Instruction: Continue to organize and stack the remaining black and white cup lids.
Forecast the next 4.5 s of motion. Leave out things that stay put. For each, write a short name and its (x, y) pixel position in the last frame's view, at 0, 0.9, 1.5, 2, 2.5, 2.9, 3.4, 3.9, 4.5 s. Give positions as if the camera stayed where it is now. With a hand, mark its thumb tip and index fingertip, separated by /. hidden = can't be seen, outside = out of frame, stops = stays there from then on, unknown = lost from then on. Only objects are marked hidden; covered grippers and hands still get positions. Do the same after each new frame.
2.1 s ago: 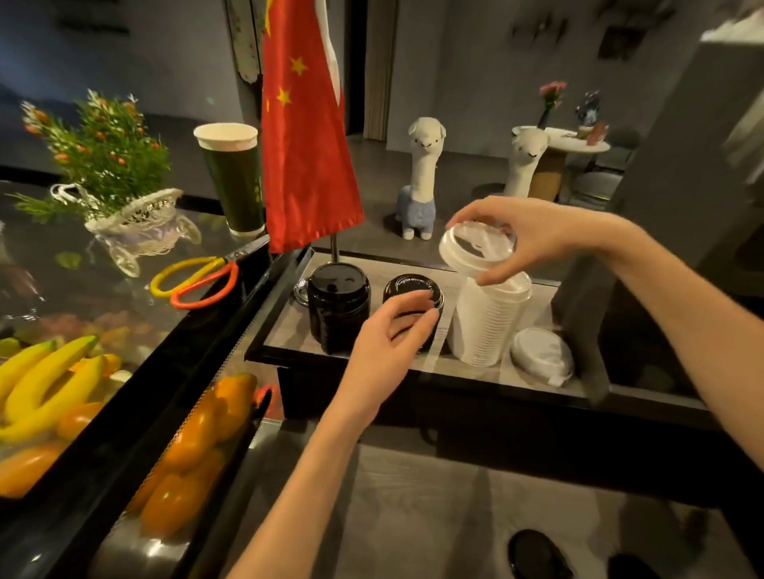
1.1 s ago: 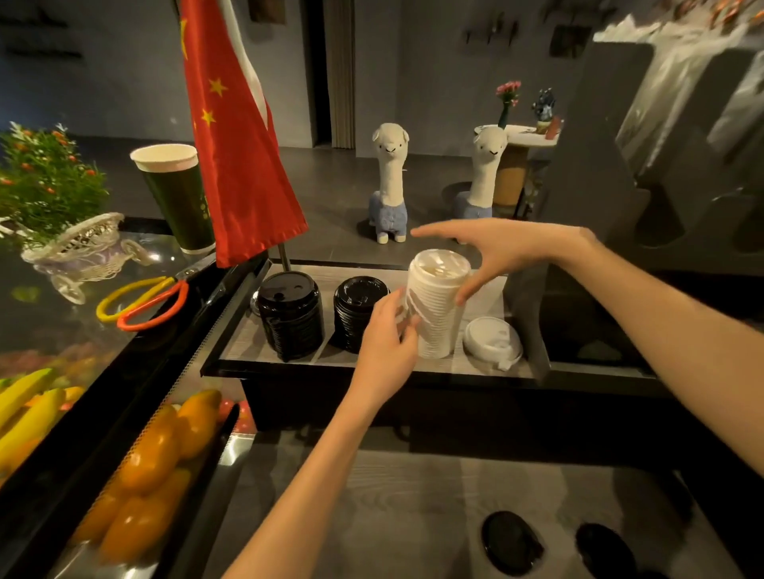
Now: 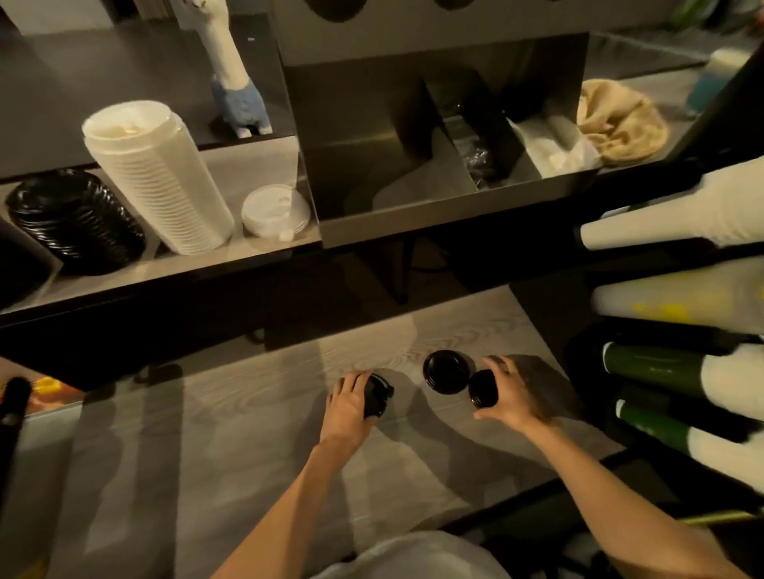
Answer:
flat black cup lid: (374, 395) (346, 399) (344, 379) (334, 369) (331, 363) (322, 360) (318, 375) (278, 360) outside
glossy black cup lid: (446, 371) (426, 377) (373, 355) (365, 351) (347, 359) (340, 356) (339, 342) (289, 325) (0, 227)
glossy black cup lid: (483, 388) (430, 374) (374, 352) (364, 349) (347, 358) (337, 354) (336, 340) (281, 322) outside
left hand: (375, 416)/(367, 369) (362, 405)/(348, 387) (332, 350)/(357, 340) (320, 344)/(349, 328) (330, 331)/(341, 316) (290, 329)/(339, 312) (328, 339)/(334, 320) (253, 320)/(298, 311) outside/(32, 247)
right hand: (473, 418)/(482, 363) (422, 402)/(424, 357) (366, 385)/(375, 320) (350, 376)/(371, 316) (345, 392)/(350, 323) (331, 390)/(350, 322) (333, 373)/(353, 311) (295, 362)/(269, 279) (4, 258)/outside

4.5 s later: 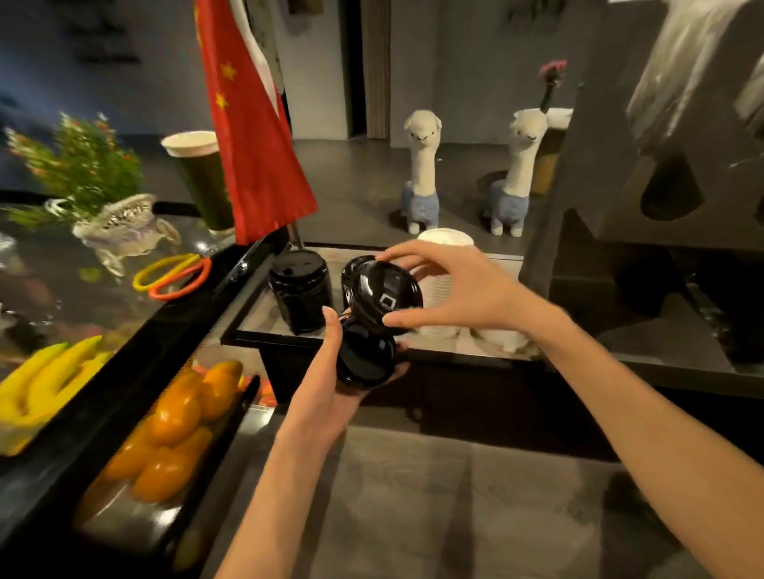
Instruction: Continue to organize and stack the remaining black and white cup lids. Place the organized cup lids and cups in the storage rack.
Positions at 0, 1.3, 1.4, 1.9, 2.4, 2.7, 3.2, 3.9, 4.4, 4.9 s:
flat black cup lid: (365, 356) (321, 318) (310, 300) (285, 251) (304, 254) (306, 262) (305, 267) (297, 265) stops
glossy black cup lid: (388, 295) (357, 261) hidden hidden hidden hidden hidden hidden hidden hidden
translucent lids with stopper tab: (501, 339) (501, 339) (501, 339) (501, 339) (501, 339) (501, 339) (501, 339) (501, 339) (501, 339) (497, 321)
left hand: (331, 314)/(374, 309) (278, 285)/(314, 272) (265, 271)/(291, 256) (265, 243)/(238, 209) (314, 303)/(266, 266) (315, 298)/(271, 266) (314, 298)/(273, 267) (352, 283)/(336, 239) (382, 293)/(373, 251) (419, 309)/(423, 304)
right hand: (391, 321)/(381, 262) (318, 250)/(332, 236) (300, 268)/(314, 256) (277, 238)/(281, 238) (306, 261)/(276, 232) (315, 267)/(275, 245) (310, 274)/(273, 249) (406, 240)/(410, 205) (434, 271)/(429, 226) (500, 351)/(496, 302)

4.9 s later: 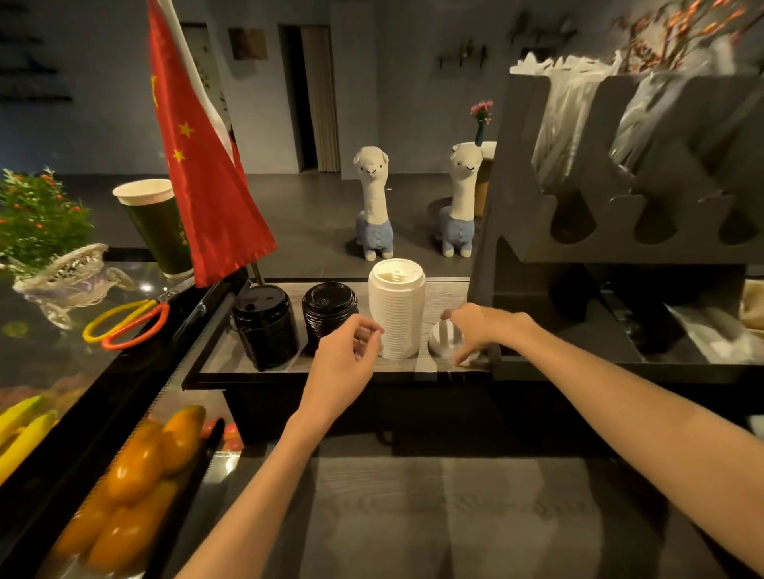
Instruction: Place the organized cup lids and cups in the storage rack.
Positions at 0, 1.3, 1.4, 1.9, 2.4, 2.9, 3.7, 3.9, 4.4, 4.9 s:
translucent lids with stopper tab: (451, 340) (544, 301) (574, 286) outside outside outside outside hidden hidden hidden
left hand: (379, 336)/(382, 331) (536, 299)/(519, 286) (572, 275)/(552, 265) outside outside (745, 195)/outside outside (650, 229)/(662, 206) (433, 293)/(421, 268) (375, 328)/(388, 273)
right hand: (456, 367)/(448, 323) (574, 293)/(562, 272) (607, 273)/(595, 256) outside outside outside outside (736, 201)/(723, 195) (444, 316)/(434, 266) (397, 328)/(402, 266)

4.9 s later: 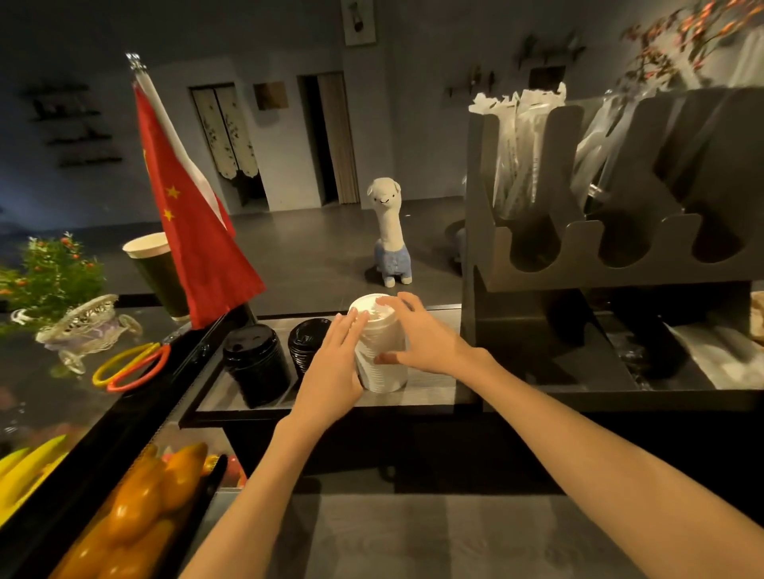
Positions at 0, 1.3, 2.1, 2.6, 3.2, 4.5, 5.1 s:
tall stack of white lids: (378, 344) (406, 365) (747, 100) outside (705, 197) hidden hidden
left hand: (351, 362)/(362, 308) (332, 309)/(379, 324) (712, 157)/(690, 76) (763, 168)/(717, 111) (694, 176)/(689, 141) (285, 351)/(297, 335) (289, 379)/(288, 328)
right hand: (375, 360)/(381, 299) (417, 364)/(429, 307) outside outside (708, 215)/(688, 145) (325, 359)/(319, 312) (306, 386)/(306, 318)

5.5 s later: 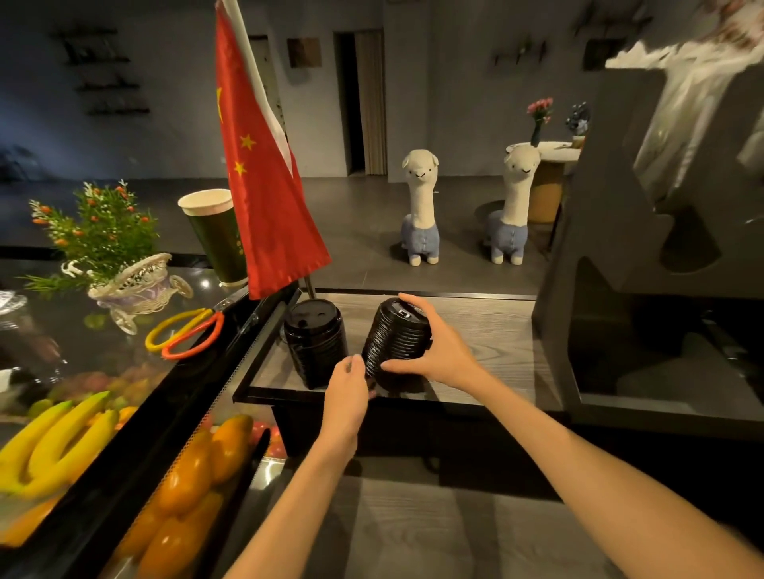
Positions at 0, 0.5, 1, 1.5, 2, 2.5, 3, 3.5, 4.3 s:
ribbed stack of glossy black lids: (395, 343) (476, 279) outside outside outside outside outside outside outside
left hand: (356, 358)/(360, 357) (408, 277)/(429, 282) outside/(762, 111) outside outside outside outside outside outside
right hand: (381, 368)/(397, 296) (467, 313)/(509, 219) outside outside outside outside outside outside outside

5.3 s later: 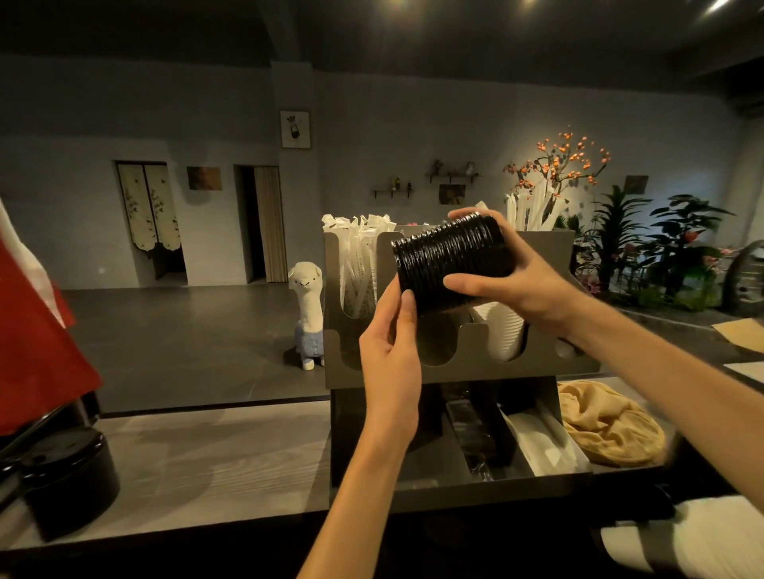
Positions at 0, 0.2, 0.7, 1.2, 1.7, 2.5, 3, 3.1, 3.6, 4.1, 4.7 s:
ribbed stack of glossy black lids: (454, 263) (450, 269) (448, 275) (435, 301) (434, 308) (433, 317) (432, 317) (430, 316) (427, 325) stops
left hand: (409, 297)/(406, 265) (402, 295)/(410, 267) (412, 312)/(432, 303) (434, 355)/(434, 340) (422, 373)/(434, 360) (446, 352)/(429, 349) (459, 371)/(429, 351) (454, 372)/(430, 350) (390, 367)/(412, 359) (393, 340)/(401, 338) (388, 314)/(414, 288)
right hand: (454, 291)/(455, 226) (446, 295)/(457, 236) (451, 294)/(444, 235) (429, 316)/(409, 265) (429, 322)/(410, 274) (423, 321)/(407, 280) (442, 351)/(415, 281) (438, 351)/(415, 279) (432, 363)/(415, 283) (434, 328)/(428, 286) (444, 322)/(437, 300)

